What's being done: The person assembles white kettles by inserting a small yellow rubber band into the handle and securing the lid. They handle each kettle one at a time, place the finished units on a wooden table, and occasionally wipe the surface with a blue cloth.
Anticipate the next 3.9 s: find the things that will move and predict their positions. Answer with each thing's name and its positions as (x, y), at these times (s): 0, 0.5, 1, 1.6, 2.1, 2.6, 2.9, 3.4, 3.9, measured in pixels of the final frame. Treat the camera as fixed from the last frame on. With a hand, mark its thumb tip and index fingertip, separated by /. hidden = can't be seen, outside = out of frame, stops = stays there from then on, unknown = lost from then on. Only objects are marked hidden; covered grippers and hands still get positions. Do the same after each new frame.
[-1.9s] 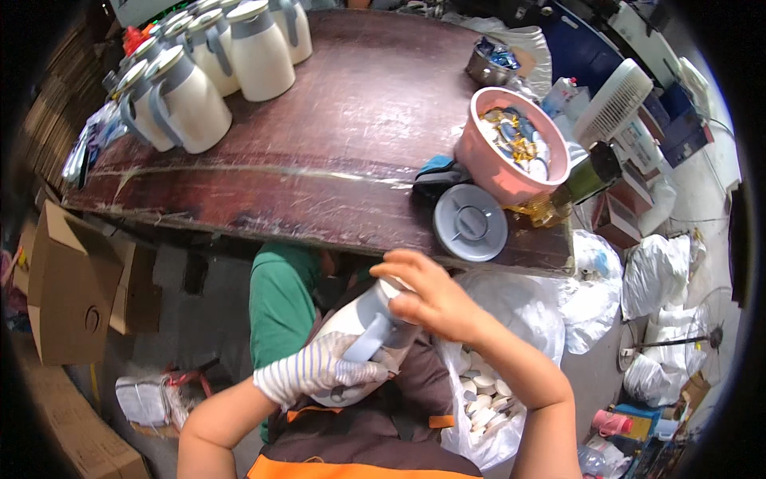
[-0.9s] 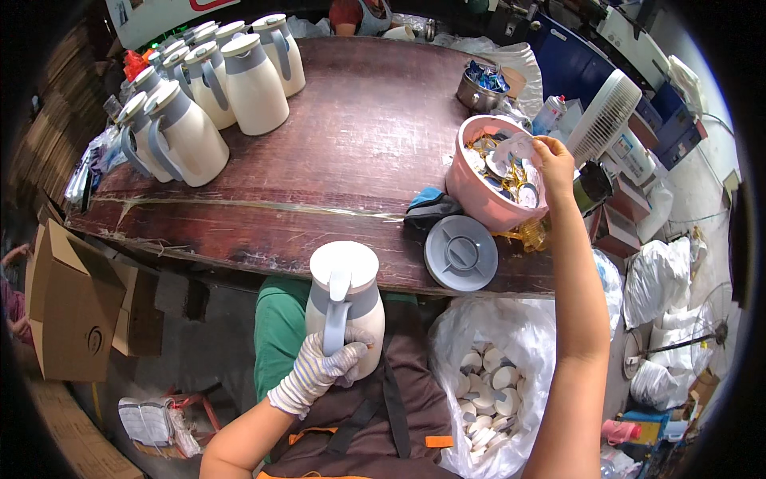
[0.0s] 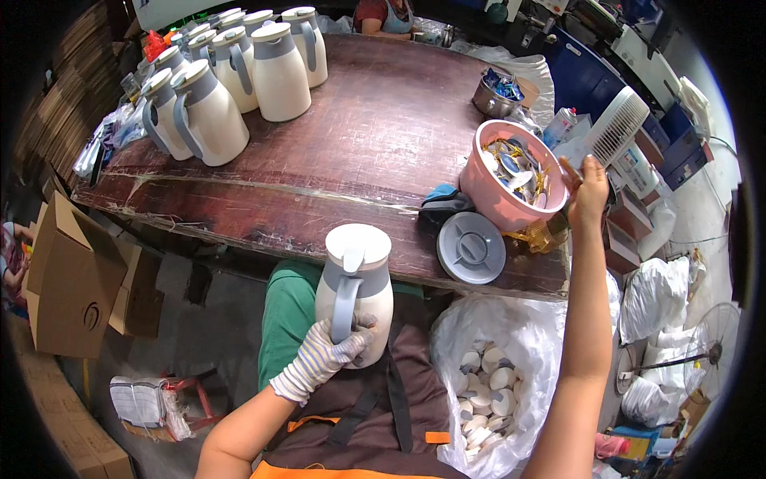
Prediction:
round tag with gold string: (572, 156) (558, 143) (557, 156) (370, 309) (311, 293) (351, 317) (365, 316) (365, 302) (392, 309)
left hand: (366, 336)/(370, 325) (362, 333)/(364, 323) (362, 336)/(363, 319) (332, 313)/(336, 302) (308, 295)/(312, 297) (339, 329)/(334, 315) (349, 343)/(352, 326) (375, 347)/(369, 308) (359, 300)/(363, 293)
right hand: (587, 156)/(580, 154) (562, 148)/(563, 146) (555, 161)/(556, 158) (374, 315)/(375, 302) (380, 327)/(373, 331) (381, 325)/(361, 288) (381, 333)/(373, 306) (376, 336)/(373, 302) (377, 323)/(386, 315)

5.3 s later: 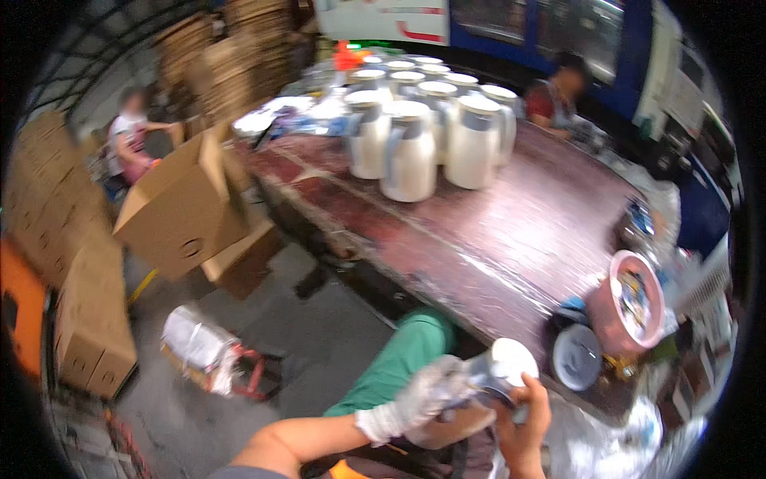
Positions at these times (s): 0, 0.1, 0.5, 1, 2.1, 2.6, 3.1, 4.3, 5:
white kettle with grey handle: (467, 395) (471, 395) (467, 402) (456, 395) (379, 181) stops
white kettle with grey handle: hidden hidden hidden hidden (567, 215) (564, 255) (528, 272) (493, 397) (479, 411)
round tag with gold string: (493, 396) (484, 401) (479, 412) (517, 399) (359, 147) (383, 155) hidden hidden hidden
left hand: (468, 375)/(470, 378) (459, 383)/(458, 387) (459, 391)/(459, 390) (447, 391)/(444, 364) (360, 167)/(341, 157) (373, 271)/(373, 262) (491, 278)/(491, 258) (476, 405)/(479, 395) (469, 431)/(477, 418)
right hand: (497, 403)/(511, 385) (495, 407)/(503, 396) (474, 416)/(485, 408) (517, 400)/(523, 398) (547, 324)/(563, 302) (517, 293)/(532, 274) (469, 357)/(491, 318) outside (518, 432)/(540, 399)

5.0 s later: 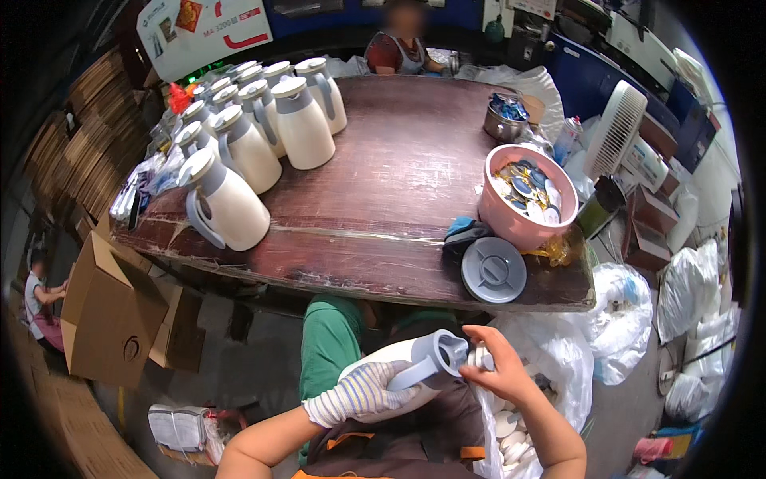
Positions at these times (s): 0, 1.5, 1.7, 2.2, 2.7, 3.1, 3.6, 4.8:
white kettle with grey handle: (401, 375) (395, 375) (396, 372) (394, 377) (400, 376) (371, 408) (397, 360) (400, 353)
white kettle lid: (481, 357) (442, 348) (446, 339) (431, 334) (448, 330) (429, 405) (407, 313) (401, 296)
left hand: (414, 393)/(418, 375) (402, 382)/(406, 360) (418, 388)/(417, 367) (413, 424)/(415, 380) (439, 418)/(439, 381) (371, 380)/(385, 361) (400, 382)/(408, 379) (393, 350)/(401, 352)
right hand: (466, 371)/(472, 329) (427, 370)/(432, 330) (432, 361)/(443, 314) (415, 342)/(420, 316) (434, 332)/(439, 315) (415, 429)/(397, 384) (488, 258)/(488, 237) (531, 209)/(540, 188)

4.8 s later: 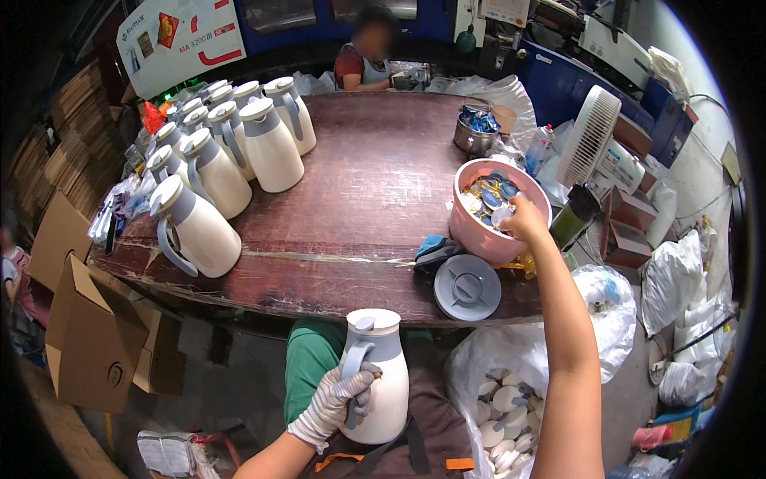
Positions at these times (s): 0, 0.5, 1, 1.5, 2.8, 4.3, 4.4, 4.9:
white kettle with grey handle: (375, 378) (370, 377) (369, 377) (368, 377) (351, 390) (357, 408) (351, 406) (199, 255)
white kettle lid: (373, 320) (367, 318) (368, 319) (367, 319) (342, 338) (351, 370) (342, 371) (166, 217)
round tag with gold string: (503, 218) (496, 224) (378, 371) (340, 350) (387, 382) (397, 409) (393, 405) (167, 260)
left hand: (369, 374)/(378, 374) (341, 354)/(369, 367) (356, 363)/(359, 353) (330, 350)/(330, 348) (327, 383)/(324, 360) (347, 401)/(332, 373) (335, 399)/(322, 371) (166, 254)/(156, 245)
right hand: (504, 222)/(513, 200) (508, 234)/(505, 233) (385, 369)/(392, 367) (397, 376)/(383, 377) (385, 391)/(395, 391) (422, 409)/(411, 417) (419, 408)/(409, 409) (413, 383)/(400, 394)

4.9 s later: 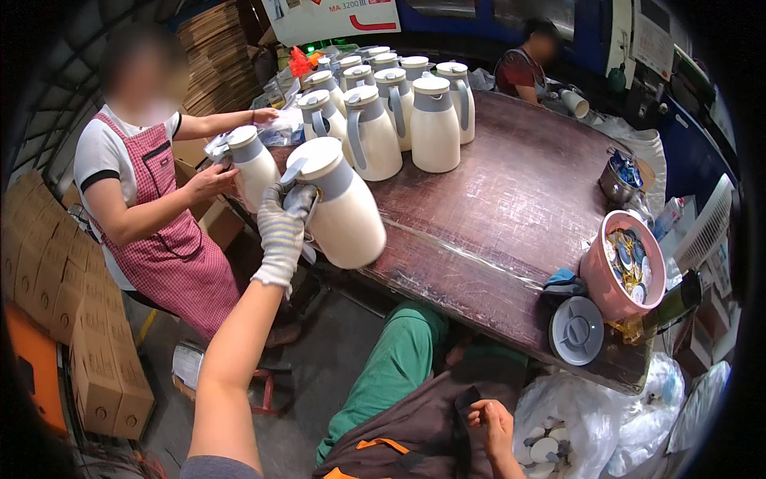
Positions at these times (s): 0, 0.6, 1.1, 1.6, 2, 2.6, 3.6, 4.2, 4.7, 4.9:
white kettle with grey handle: (337, 206) (319, 158) stops
white kettle with grey handle: hidden hidden hidden (547, 72) (547, 72) (547, 72) (460, 261) (475, 380) (522, 386) (526, 392)
white kettle lid: (315, 157) (302, 117) stops
left hand: (301, 193)/(291, 181) (357, 231)/(345, 221) (355, 244)/(358, 234) (427, 258)/(429, 252) (427, 258)/(428, 252) (430, 258)/(431, 252) (425, 258)/(425, 246) (442, 370)/(443, 360) (468, 390)/(468, 377) (475, 399)/(478, 386)
right hand: (492, 403)/(474, 408) (475, 399)/(472, 400) (461, 403)/(467, 400) (460, 400)/(466, 398) (461, 400)/(467, 397) (488, 348)/(492, 336) (538, 304)/(559, 285) (475, 411)/(499, 370) (541, 432)/(554, 424) (526, 456)/(556, 440)

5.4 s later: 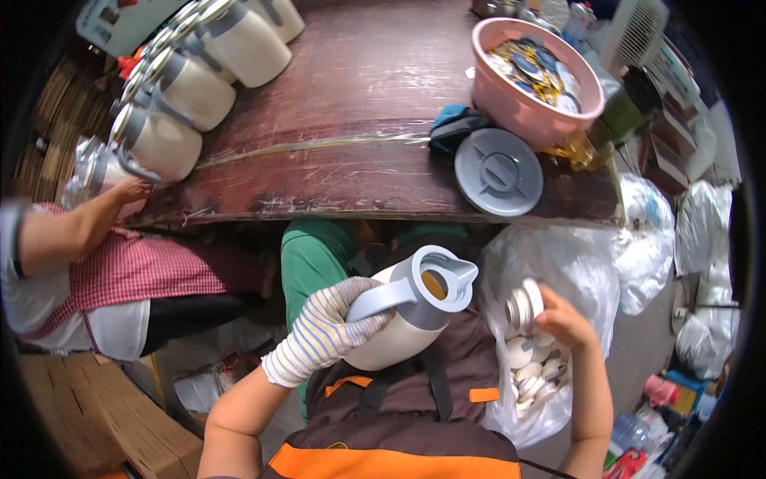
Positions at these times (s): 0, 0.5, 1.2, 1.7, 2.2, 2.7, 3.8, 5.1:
white kettle with grey handle: (405, 311) (380, 367) (307, 421) (292, 393) (291, 397) (299, 413) (278, 286) (190, 356)
white kettle lid: (524, 305) (438, 305) (390, 394) (423, 267) (435, 273) (407, 299) (347, 201) (355, 203)
round tag with gold string: hidden hidden hidden hidden hidden hidden (520, 64) (354, 265)
left hand: (389, 320)/(388, 294) (379, 338)/(385, 309) (388, 283)/(392, 278) (391, 331)/(387, 301) (418, 342)/(420, 298) (391, 376)/(413, 339) (362, 273)/(378, 270) (340, 289)/(339, 271)
right hand: (535, 323)/(518, 291) (418, 340)/(424, 273) (389, 421)/(346, 398) (404, 287)/(414, 236) (417, 290)/(419, 251) (387, 336)/(376, 276) (531, 69)/(538, 69) (375, 283)/(357, 245)

